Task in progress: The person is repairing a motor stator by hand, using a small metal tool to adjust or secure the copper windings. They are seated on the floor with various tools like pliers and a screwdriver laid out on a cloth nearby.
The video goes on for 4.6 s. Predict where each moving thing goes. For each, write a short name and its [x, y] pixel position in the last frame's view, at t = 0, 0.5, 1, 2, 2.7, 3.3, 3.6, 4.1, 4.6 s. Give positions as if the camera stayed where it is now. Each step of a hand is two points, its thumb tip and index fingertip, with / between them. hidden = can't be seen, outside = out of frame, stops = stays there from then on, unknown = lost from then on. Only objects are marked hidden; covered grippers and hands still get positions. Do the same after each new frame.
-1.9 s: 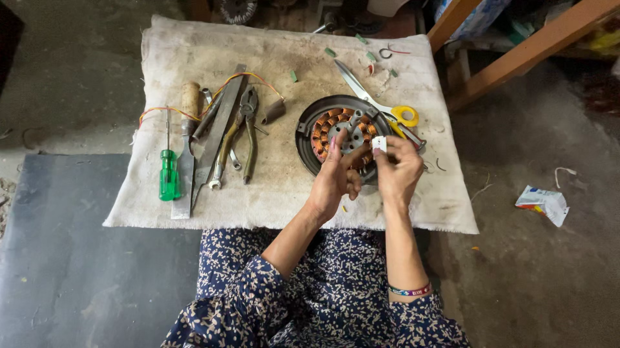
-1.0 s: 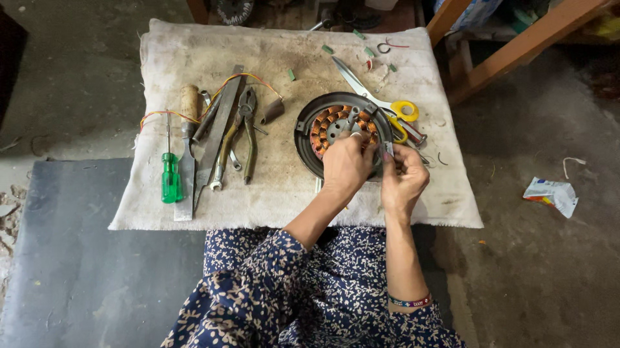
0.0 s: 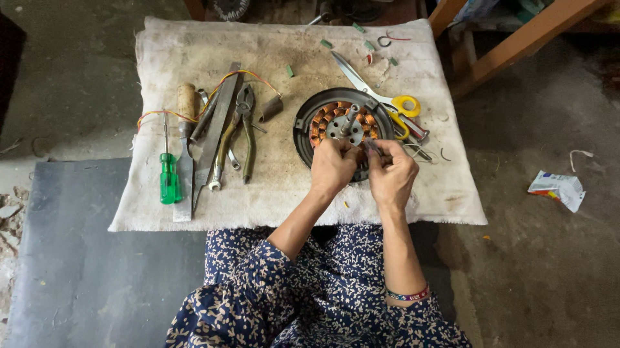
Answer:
left hand: [354, 149]/[352, 152] [352, 154]/[351, 157] [351, 154]/[350, 157] [350, 155]/[351, 157] [354, 126]/[364, 153] [349, 135]/[367, 145] [352, 128]/[371, 144] [348, 130]/[369, 145] [348, 130]/[370, 144]

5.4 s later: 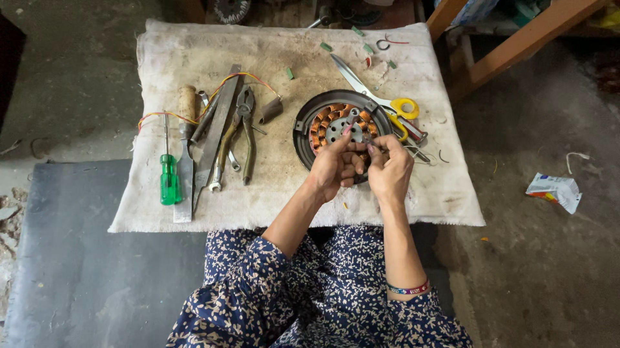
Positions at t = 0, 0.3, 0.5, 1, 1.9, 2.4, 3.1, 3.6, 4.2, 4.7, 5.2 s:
left hand: [346, 132]/[365, 148] [343, 129]/[366, 149] [339, 128]/[365, 150] [342, 128]/[365, 149] [345, 133]/[366, 147] [344, 136]/[363, 148] [358, 145]/[361, 156] [354, 151]/[352, 159] [354, 151]/[353, 157] [355, 152]/[355, 160] [350, 148]/[358, 158]

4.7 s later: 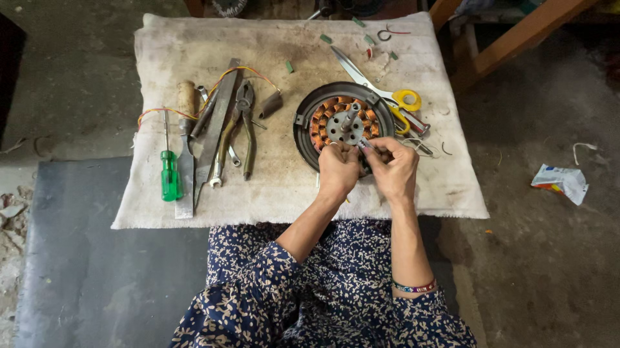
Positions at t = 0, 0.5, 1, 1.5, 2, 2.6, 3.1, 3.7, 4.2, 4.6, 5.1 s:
small metal razor blade: [364, 144] [372, 140] [366, 137] [367, 139] [365, 141] [378, 138] [376, 138] [345, 160] [344, 160] [345, 158] [347, 153]
left hand: [355, 148]/[355, 156] [350, 144]/[358, 154] [350, 141]/[364, 152] [347, 142]/[361, 149] [340, 141]/[357, 147] [340, 142]/[354, 142] [315, 145]/[321, 136] [318, 151]/[317, 132] stops
right hand: [367, 148]/[368, 143] [374, 145]/[376, 141] [370, 143]/[372, 141] [369, 144]/[372, 143] [368, 146]/[370, 144] [376, 143]/[382, 142] [376, 145]/[380, 144] [348, 164]/[349, 150] [347, 163]/[345, 153] [349, 159]/[348, 151] [351, 154]/[351, 145]

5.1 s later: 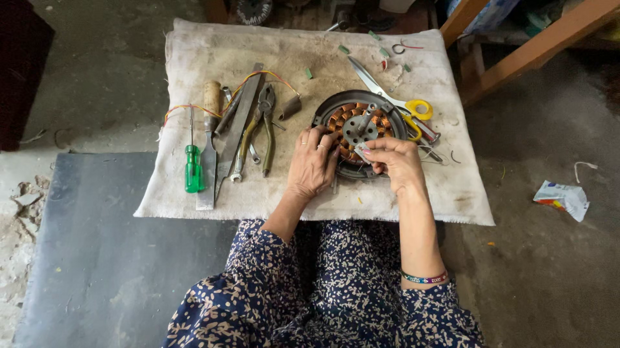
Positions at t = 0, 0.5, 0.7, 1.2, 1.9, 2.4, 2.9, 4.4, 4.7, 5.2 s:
right hand: [367, 153]/[367, 145] [363, 159]/[361, 149] [362, 157]/[362, 150] [366, 155]/[366, 148] [368, 157]/[369, 145] [363, 156]/[364, 150] [366, 153]/[366, 146] [365, 154]/[365, 148] [367, 151]/[367, 145] [377, 150]/[380, 142]

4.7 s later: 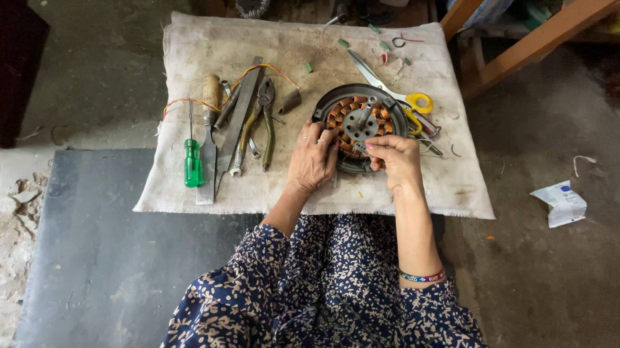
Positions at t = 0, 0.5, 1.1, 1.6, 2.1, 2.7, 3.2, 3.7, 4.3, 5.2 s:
small metal razor blade: [361, 148] [370, 146] [358, 149] [362, 147] [386, 135] [374, 142] [370, 142] [371, 142] [370, 143] [387, 141]
right hand: [368, 147]/[368, 141] [379, 145]/[381, 137] [364, 149]/[363, 143] [368, 145]/[368, 140] [392, 137]/[392, 127] [360, 147]/[375, 138] [359, 144]/[371, 140] [362, 140]/[370, 139] [362, 142]/[371, 141] [374, 144]/[387, 138]

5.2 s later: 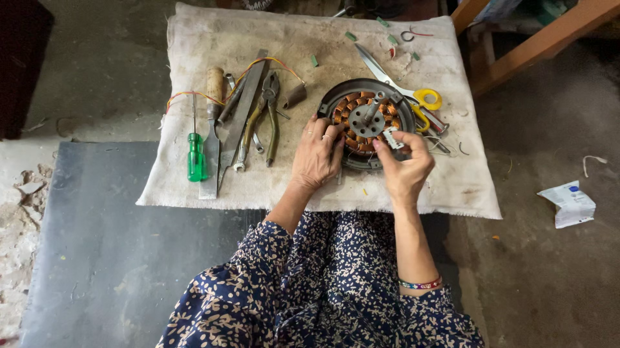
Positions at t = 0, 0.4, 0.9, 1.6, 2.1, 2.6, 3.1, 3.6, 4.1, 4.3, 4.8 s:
small metal razor blade: [392, 138] [377, 138] [379, 137] [381, 138] [376, 139] [387, 133] [381, 140] [377, 140] [400, 129] [377, 144] [373, 148]
right hand: [379, 141]/[392, 135] [363, 142]/[379, 138] [372, 137]/[380, 138] [364, 142]/[381, 137] [365, 140]/[377, 141] [376, 130]/[387, 133] [362, 145]/[381, 138] [367, 141]/[377, 140] [390, 131]/[402, 131] [379, 145]/[380, 143] [375, 150]/[375, 139]

